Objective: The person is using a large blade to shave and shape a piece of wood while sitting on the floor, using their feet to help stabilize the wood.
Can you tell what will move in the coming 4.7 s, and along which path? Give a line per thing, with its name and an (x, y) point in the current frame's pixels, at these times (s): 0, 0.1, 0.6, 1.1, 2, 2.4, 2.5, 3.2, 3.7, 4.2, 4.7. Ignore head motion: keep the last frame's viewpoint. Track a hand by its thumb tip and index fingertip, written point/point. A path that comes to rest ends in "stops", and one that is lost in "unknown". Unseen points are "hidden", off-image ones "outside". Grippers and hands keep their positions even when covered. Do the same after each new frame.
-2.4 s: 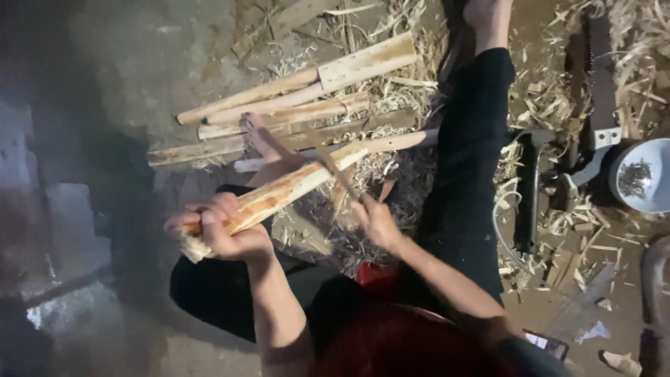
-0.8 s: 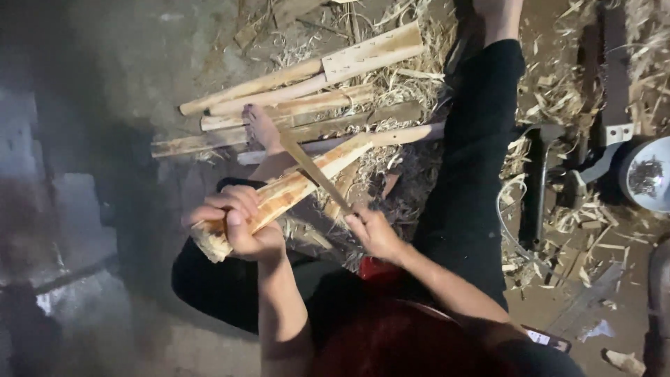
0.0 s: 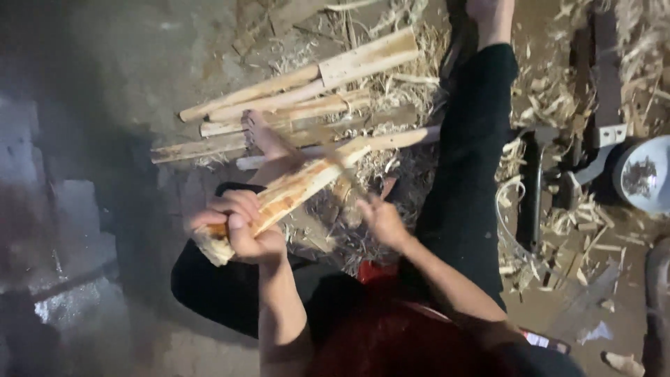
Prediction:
tapered wood piece with orange bark patches: (283, 197) (284, 199) (274, 194) (277, 197) (275, 194) (275, 191) (276, 190) (277, 194) (272, 196) (265, 188) (269, 188)
large cleaver-like blade: (345, 173) (356, 169) (311, 185) (351, 174) (322, 180) (314, 178) (334, 168) (308, 192) (328, 173) (330, 169) (305, 183)
left hand: (235, 214)/(220, 220) (235, 218)/(220, 225) (209, 212)/(201, 221) (226, 212)/(214, 221) (213, 207)/(214, 218) (222, 206)/(213, 213) (221, 206)/(220, 216) (211, 206)/(213, 221) (210, 210)/(206, 224) (199, 202)/(205, 221) (205, 203)/(203, 215)
right hand: (359, 206)/(369, 215) (365, 199)/(370, 209) (340, 223)/(347, 222) (363, 200)/(371, 209) (348, 219)/(356, 219) (348, 217)/(352, 210) (353, 214)/(359, 205) (344, 221)/(353, 219) (350, 212)/(358, 213) (346, 214)/(355, 215) (343, 214)/(350, 205)

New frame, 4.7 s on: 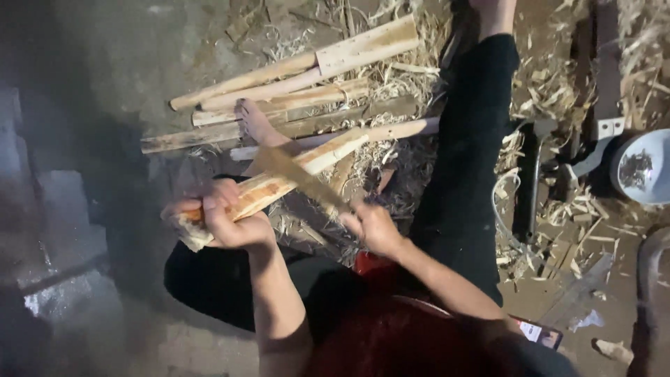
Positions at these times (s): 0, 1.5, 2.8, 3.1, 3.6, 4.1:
tapered wood piece with orange bark patches: (272, 185) (284, 187) (293, 189) (301, 190) (321, 186) (328, 180)
large cleaver-like blade: (306, 182) (346, 164) (362, 149) (325, 167) (351, 169) (365, 157)
left hand: (208, 199)/(206, 211) (229, 189)/(225, 205) (255, 188)/(242, 204) (265, 189)/(253, 208) (279, 178)/(277, 192) (285, 179)/(297, 193)
right hand: (343, 213)/(350, 204) (359, 198)/(367, 198) (367, 204)/(372, 203) (359, 211)/(363, 198) (360, 214)/(362, 202) (370, 202)/(372, 191)

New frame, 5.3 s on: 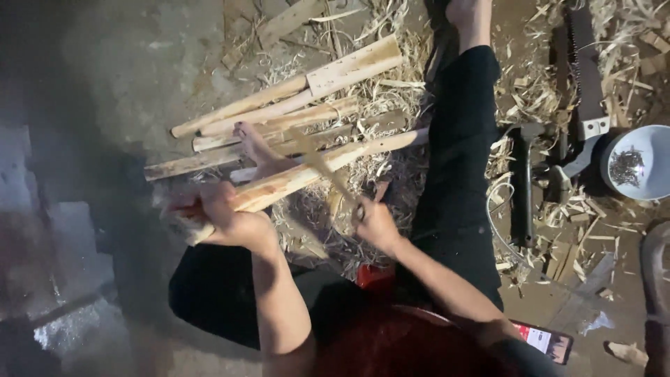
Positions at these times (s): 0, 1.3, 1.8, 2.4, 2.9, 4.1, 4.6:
tapered wood piece with orange bark patches: (274, 188) (280, 186) (282, 183) (286, 188) (276, 189) (289, 187) (288, 190)
large cleaver-like blade: (329, 174) (351, 168) (346, 160) (355, 164) (338, 177) (360, 162) (358, 161)
left hand: (215, 190)/(208, 203) (230, 184)/(217, 207) (223, 186)/(211, 210) (233, 181)/(222, 204) (215, 187)/(207, 209) (231, 181)/(228, 206) (235, 185)/(231, 208)
right hand: (355, 225)/(354, 207) (368, 209)/(370, 199) (364, 214)/(365, 201) (370, 202)/(371, 194) (360, 216)/(360, 204) (380, 204)/(379, 200) (376, 199)/(376, 196)

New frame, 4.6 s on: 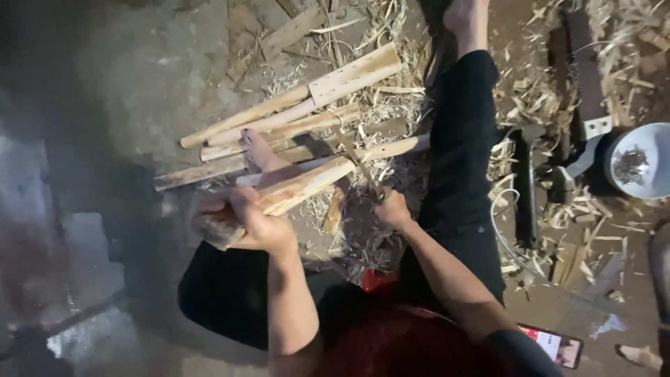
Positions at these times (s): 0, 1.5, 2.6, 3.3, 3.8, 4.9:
tapered wood piece with orange bark patches: (287, 194) (282, 188) (284, 184) (277, 200) (271, 209) (273, 204)
large cleaver-like blade: (359, 164) (333, 173) (361, 164) (379, 151) (361, 142) (343, 167)
left hand: (235, 189)/(231, 211) (222, 192)/(224, 214) (219, 190)/(219, 213) (216, 220)/(192, 231) (246, 232)/(216, 239) (290, 243)/(260, 248)
right hand: (377, 202)/(377, 199) (372, 207)/(372, 196) (380, 207)/(380, 195) (380, 189)/(386, 182) (374, 189)/(384, 179) (366, 202)/(363, 185)

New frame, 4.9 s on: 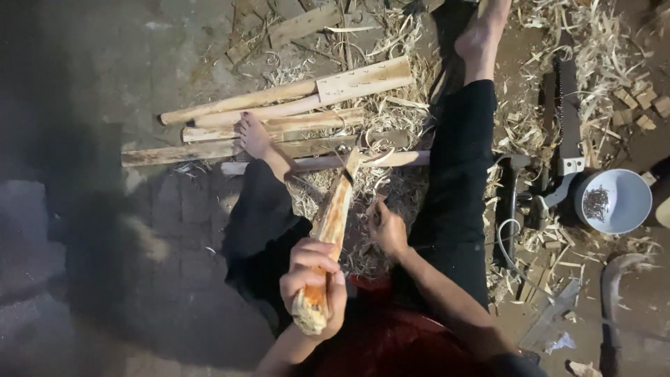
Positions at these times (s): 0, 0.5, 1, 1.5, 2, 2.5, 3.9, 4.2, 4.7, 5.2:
tapered wood piece with orange bark patches: (330, 230) (326, 224) (327, 222) (318, 219) (302, 214) (302, 220) (305, 219) (293, 233) (308, 212) (302, 211)
large cleaver-like blade: (356, 186) (340, 193) (361, 175) (349, 177) (367, 170) (369, 168) (366, 162) (383, 154) (390, 157) (390, 157)
left hand: (341, 271)/(319, 277) (319, 254)/(294, 261) (319, 258)/(291, 266) (292, 242)/(273, 252) (253, 223)/(238, 242) (261, 231)/(238, 249) (266, 242)/(234, 241) (211, 273)/(194, 269) (152, 218)/(163, 224) (142, 247)/(179, 212)
right hand: (375, 223)/(374, 206) (370, 232)/(370, 220) (381, 212)/(383, 197) (377, 209)/(380, 202) (384, 211)/(386, 202) (389, 208)/(391, 197) (390, 203)/(392, 190) (403, 183)/(408, 179) (453, 184)/(448, 189) (450, 192)/(443, 195)

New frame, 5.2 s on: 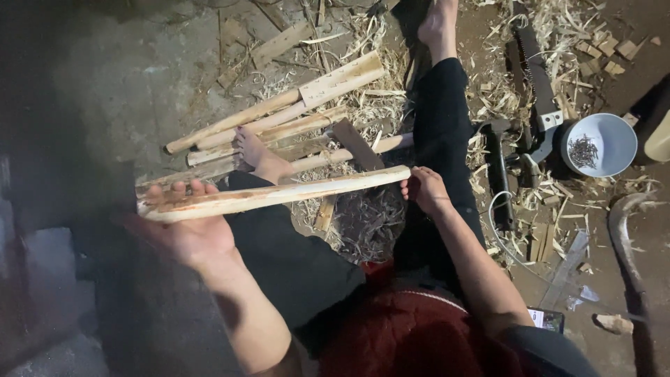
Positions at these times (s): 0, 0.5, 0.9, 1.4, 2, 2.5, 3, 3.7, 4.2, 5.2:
tapered wood piece with orange bark patches: (274, 195) (273, 195) (273, 196) (272, 196) (267, 197) (281, 195) (290, 198) (275, 203) (291, 205) (295, 215)
large cleaver-like blade: (359, 148) (359, 148) (359, 148) (359, 148) (359, 148) (359, 148) (359, 148) (359, 153) (386, 129) (398, 144)
left hand: (125, 225)/(156, 192) (134, 219)/(158, 189) (126, 235)/(154, 192) (142, 209)/(151, 189) (132, 224)/(135, 193) (166, 227)/(180, 183) (186, 234)/(194, 196) (219, 227)/(220, 200) (213, 218)/(220, 201) (243, 239)/(247, 237)
right hand: (416, 169)/(409, 173) (410, 171)/(406, 177) (405, 171)/(406, 176) (408, 169)/(406, 173) (402, 172)/(401, 181) (387, 177)/(395, 178) (391, 169)/(397, 171) (382, 190)/(384, 177) (389, 175)/(395, 161) (321, 178)/(324, 169)

